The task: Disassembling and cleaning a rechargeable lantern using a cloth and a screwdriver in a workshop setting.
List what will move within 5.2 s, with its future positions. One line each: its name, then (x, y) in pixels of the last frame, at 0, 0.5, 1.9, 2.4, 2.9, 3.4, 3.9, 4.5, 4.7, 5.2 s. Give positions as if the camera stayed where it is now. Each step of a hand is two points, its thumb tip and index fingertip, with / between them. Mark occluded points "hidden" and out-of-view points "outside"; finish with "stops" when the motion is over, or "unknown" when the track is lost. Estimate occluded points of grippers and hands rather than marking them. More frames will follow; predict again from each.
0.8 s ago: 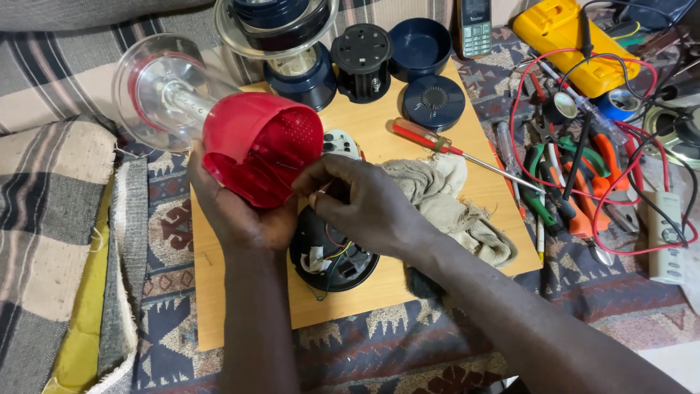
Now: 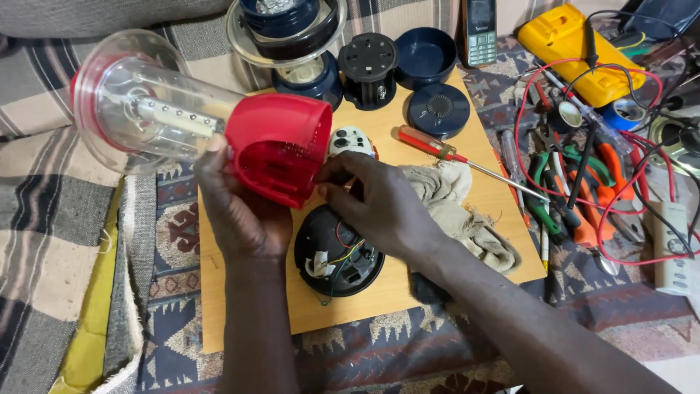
red lantern with clear globe: (213, 124) (196, 130) (219, 143) (217, 146) (220, 141) (221, 143) (224, 128) (226, 126) (226, 125) (232, 119)
green circuit board with white control panel: (350, 143) (350, 143) (343, 147) (344, 149) (370, 134) (362, 131) (372, 136) (432, 100) (427, 101) (419, 101)
left hand: (224, 143)/(243, 127) (204, 141)/(220, 130) (230, 135)/(236, 145) (227, 143)/(235, 143) (227, 136)/(239, 137) (226, 141)/(153, 162) (283, 131)/(252, 112) (301, 149)/(295, 146) (303, 152)/(302, 130) (387, 173)/(370, 146)
right hand: (327, 192)/(319, 178) (337, 197)/(328, 180) (365, 152)/(355, 152) (361, 178)/(354, 143) (379, 151)/(394, 123) (403, 124)/(396, 112) (394, 140)/(398, 117) (453, 111)/(451, 103) (446, 109)/(463, 111) (440, 105)/(447, 108)

